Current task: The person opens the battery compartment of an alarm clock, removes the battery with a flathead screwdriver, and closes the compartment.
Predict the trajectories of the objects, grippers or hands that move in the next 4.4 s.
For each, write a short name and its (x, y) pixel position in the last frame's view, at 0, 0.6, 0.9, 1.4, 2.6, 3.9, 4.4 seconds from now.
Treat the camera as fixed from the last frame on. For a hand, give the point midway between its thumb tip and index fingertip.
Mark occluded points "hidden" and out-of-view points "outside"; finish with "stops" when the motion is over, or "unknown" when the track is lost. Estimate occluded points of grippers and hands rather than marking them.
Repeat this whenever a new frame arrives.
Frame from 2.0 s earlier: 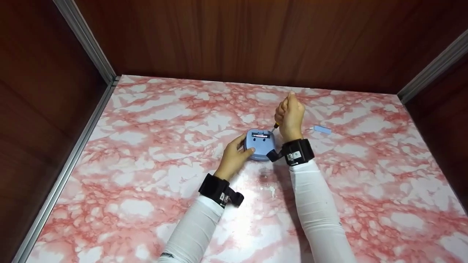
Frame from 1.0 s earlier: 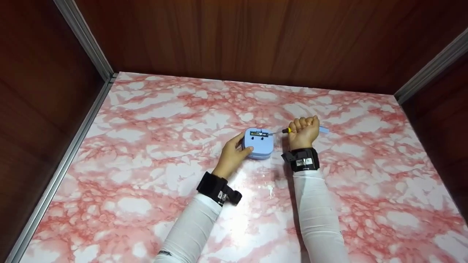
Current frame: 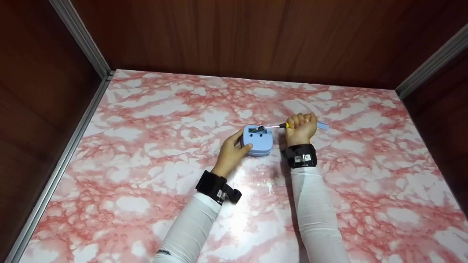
yellow-handled screwdriver: (288, 125) (290, 126) (290, 125) (293, 122) (290, 108) (299, 110) (302, 112)
right hand: (313, 116) (316, 115) (316, 113) (321, 108) (290, 105) (295, 109) (296, 111)

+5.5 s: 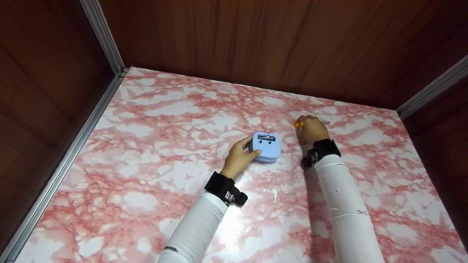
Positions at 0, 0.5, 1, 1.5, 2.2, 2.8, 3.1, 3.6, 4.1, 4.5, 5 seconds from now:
left hand: (260, 140) (260, 140) (260, 141) (260, 140) (260, 141) (260, 142) (260, 143) (262, 144) (264, 148) stops
right hand: (303, 123) (304, 119) (295, 126) (277, 145) (271, 146) (272, 146) (273, 146) (273, 148) stops

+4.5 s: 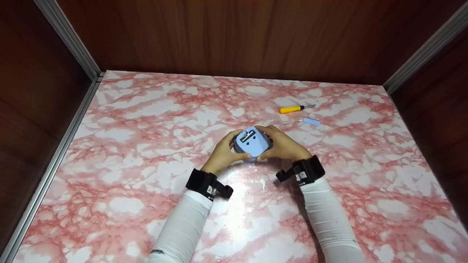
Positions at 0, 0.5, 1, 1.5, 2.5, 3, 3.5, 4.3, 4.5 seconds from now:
right hand: (259, 140) (260, 139) (259, 136) (255, 132) (252, 132) stops

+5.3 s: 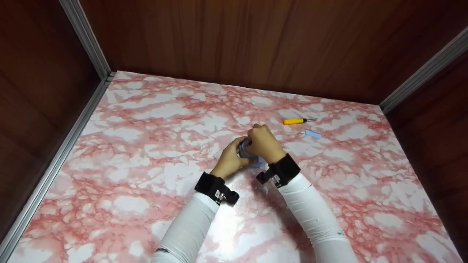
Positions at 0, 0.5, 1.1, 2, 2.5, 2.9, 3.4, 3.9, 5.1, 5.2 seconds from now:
black battery: hidden hidden (264, 134) (296, 128) (311, 127) (319, 127) (324, 129) hidden hidden hidden
right hand: (255, 143) (257, 143) (265, 134) (293, 126) (310, 124) (321, 129) (327, 130) stops

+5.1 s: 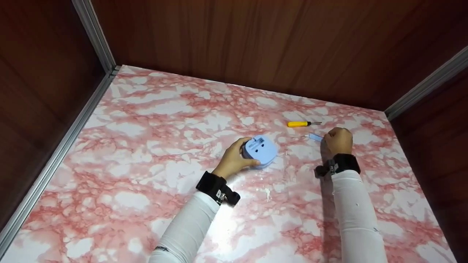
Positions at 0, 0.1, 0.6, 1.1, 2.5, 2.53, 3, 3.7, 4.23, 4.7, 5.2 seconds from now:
left hand: (259, 148) (259, 148) (259, 148) (259, 149) (259, 148) (259, 148) (256, 146) (253, 145) stops
right hand: (331, 133) (332, 133) (335, 133) (327, 126) (270, 149) (270, 149) (270, 149) stops

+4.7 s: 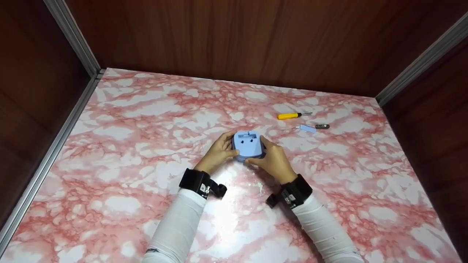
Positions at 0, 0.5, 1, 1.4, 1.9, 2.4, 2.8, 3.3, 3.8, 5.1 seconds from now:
light blue battery cover: (307, 129) (307, 129) (307, 129) (307, 129) (307, 129) hidden hidden hidden hidden (296, 131)
right hand: (258, 145) (257, 146) (257, 147) (259, 145) (273, 135) (294, 126) (302, 120) (304, 128) stops

